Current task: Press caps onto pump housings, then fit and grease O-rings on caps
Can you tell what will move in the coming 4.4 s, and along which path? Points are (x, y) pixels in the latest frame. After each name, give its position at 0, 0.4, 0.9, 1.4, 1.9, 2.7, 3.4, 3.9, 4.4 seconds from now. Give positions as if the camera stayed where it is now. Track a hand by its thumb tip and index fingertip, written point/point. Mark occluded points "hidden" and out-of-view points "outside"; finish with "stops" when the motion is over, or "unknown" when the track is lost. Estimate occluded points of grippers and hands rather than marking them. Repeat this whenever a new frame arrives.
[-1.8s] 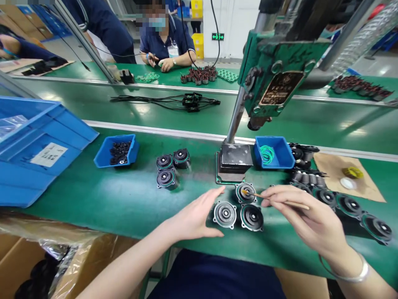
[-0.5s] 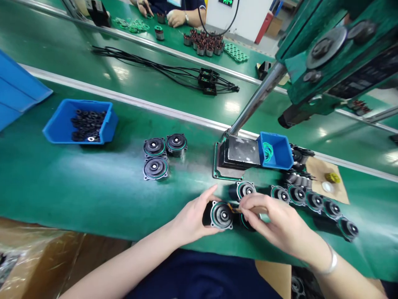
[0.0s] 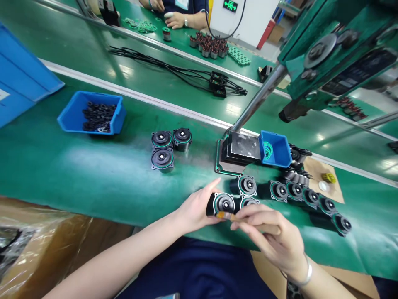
wooden grease brush: (246, 222) (216, 212) (235, 219) (257, 198) (288, 201) (326, 209) (352, 183) (357, 191) hidden
black pump housing: (221, 205) (223, 205) (222, 205) (209, 189) (184, 151) (177, 144) stops
black pump housing: (246, 185) (246, 185) (246, 185) (246, 185) (246, 185) (246, 185) (222, 182) (219, 182) (216, 181)
left hand: (222, 221)/(220, 178) (222, 220)/(220, 178) (224, 220)/(222, 179) (208, 198)/(217, 166) (192, 163)/(195, 135) (229, 193)/(242, 172) (218, 188)/(228, 178) unknown
right hand: (244, 225)/(249, 226) (230, 242)/(218, 236) (249, 254)/(238, 247) (278, 229)/(265, 225) (300, 228)/(299, 224) (322, 213)/(329, 211) (357, 180)/(351, 181) (372, 188)/(365, 185) unknown

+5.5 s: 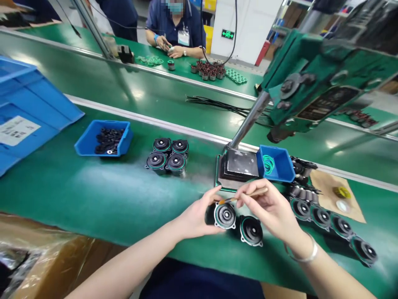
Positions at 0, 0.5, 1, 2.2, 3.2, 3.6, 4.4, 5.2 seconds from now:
wooden grease brush: (243, 196) (233, 195) (247, 202) (212, 226) (272, 225) (305, 230) (252, 208) (257, 208)
black pump housing: (223, 215) (222, 215) (222, 215) (223, 215) (202, 160) (197, 148) stops
black pump housing: (251, 230) (251, 230) (251, 230) (251, 230) (251, 230) (251, 230) (236, 226) (235, 227)
left hand: (224, 233)/(222, 187) (224, 231)/(221, 185) (223, 230)/(221, 186) (223, 232)/(221, 187) (199, 168)/(210, 141) (217, 192)/(225, 166) (237, 247)/(237, 196) (236, 245)/(237, 196)
right hand: (245, 199)/(248, 195) (235, 200)/(234, 196) (246, 204)/(247, 201) (222, 259)/(211, 253) (288, 262)/(274, 254) (316, 253)/(320, 255) (257, 213)/(253, 208) (257, 211)/(255, 207)

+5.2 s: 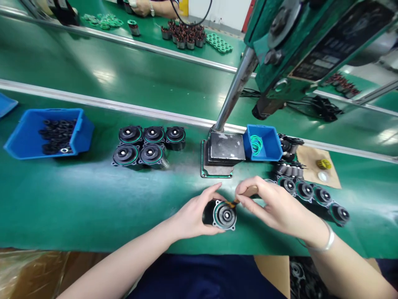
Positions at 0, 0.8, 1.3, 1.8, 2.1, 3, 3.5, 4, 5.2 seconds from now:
wooden grease brush: (243, 196) (246, 247) (232, 247) (260, 211) (270, 211) (366, 219) (369, 204) (315, 192) (273, 222)
black pump housing: (222, 215) (222, 218) (223, 218) (219, 217) (189, 175) (174, 151) stops
black pump housing: (285, 186) (285, 186) (285, 186) (285, 186) (285, 186) (285, 186) (290, 187) (237, 187) (211, 186)
black pump housing: (304, 190) (304, 190) (304, 190) (304, 190) (304, 190) (304, 190) (304, 190) (305, 196) (232, 186)
black pump housing: (322, 196) (322, 196) (322, 196) (322, 196) (322, 196) (322, 196) (322, 196) hidden (223, 228)
black pump housing: (322, 197) (322, 197) (322, 197) (322, 197) (322, 197) (322, 197) hidden hidden (242, 221)
left hand: (223, 233)/(222, 183) (226, 235)/(223, 191) (224, 235)/(223, 190) (222, 236)/(224, 189) (190, 186)/(203, 151) (266, 221)/(281, 186) (287, 196)/(294, 179) (247, 200)/(250, 179) (229, 239)/(228, 211)
right hand: (242, 199)/(240, 196) (241, 253)/(244, 256) (264, 298)/(242, 281) (286, 249)/(269, 244) (286, 238)/(281, 237) (357, 231)/(365, 223) (357, 214)/(352, 202) (312, 201)/(304, 193) (266, 232)/(263, 223)

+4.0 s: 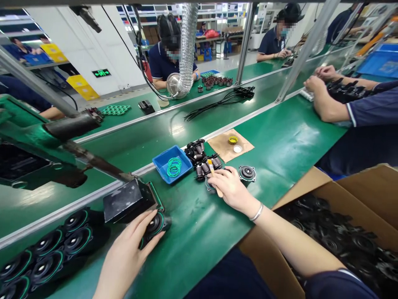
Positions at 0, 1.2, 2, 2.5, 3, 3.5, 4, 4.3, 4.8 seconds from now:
wooden grease brush: (215, 178) (172, 241) (161, 220) (108, 229) (89, 241) (107, 234) (99, 269) (91, 266) (94, 284)
black pump housing: (154, 226) (134, 245) (134, 245) (132, 245) (134, 247) (133, 248) (132, 246) (128, 251) (129, 249)
black pump housing: (212, 185) (153, 227) stops
left hand: (161, 233)/(157, 212) (157, 290)/(118, 274) (154, 296)/(94, 266) (116, 271)/(106, 239) (114, 275)/(112, 234) (115, 274)/(107, 233) (117, 275)/(105, 235) stops
right hand: (216, 186)/(208, 184) (173, 255)/(161, 252) (163, 233)/(153, 226) (109, 231)/(111, 225) (88, 246)/(92, 244) (109, 237)/(104, 236) (104, 268)/(95, 269) (95, 272)/(82, 277) outside

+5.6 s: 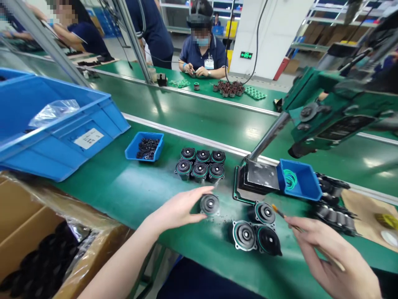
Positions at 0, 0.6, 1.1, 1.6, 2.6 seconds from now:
wooden grease brush: (305, 235) (296, 231) (255, 215) (275, 250) (253, 256)
black pump housing: (209, 204) (182, 184) stops
left hand: (205, 216)/(214, 189) (241, 265)/(236, 205) (243, 256)/(235, 204) (243, 254)/(236, 207) (245, 255)/(237, 208)
right hand: (297, 235)/(294, 235) (294, 238)/(296, 235) (256, 217)/(253, 215) (271, 258)/(269, 252) outside/(257, 295)

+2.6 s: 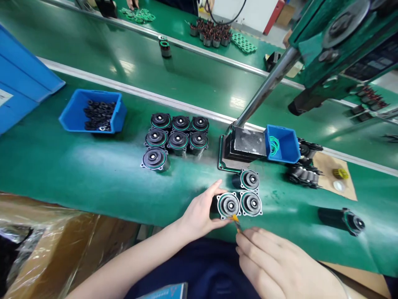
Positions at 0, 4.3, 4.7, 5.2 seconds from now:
wooden grease brush: (238, 225) (371, 191) (383, 193) (270, 192)
black pump housing: (227, 205) hidden (176, 160) (176, 160)
black pump housing: (251, 203) (242, 200) (247, 208) (246, 212)
left hand: (229, 221)/(221, 179) (238, 202)/(237, 176) (243, 217)/(245, 182) (248, 231)/(240, 181)
right hand: (255, 266)/(241, 259) outside/(393, 190) outside (277, 192)/(276, 188)

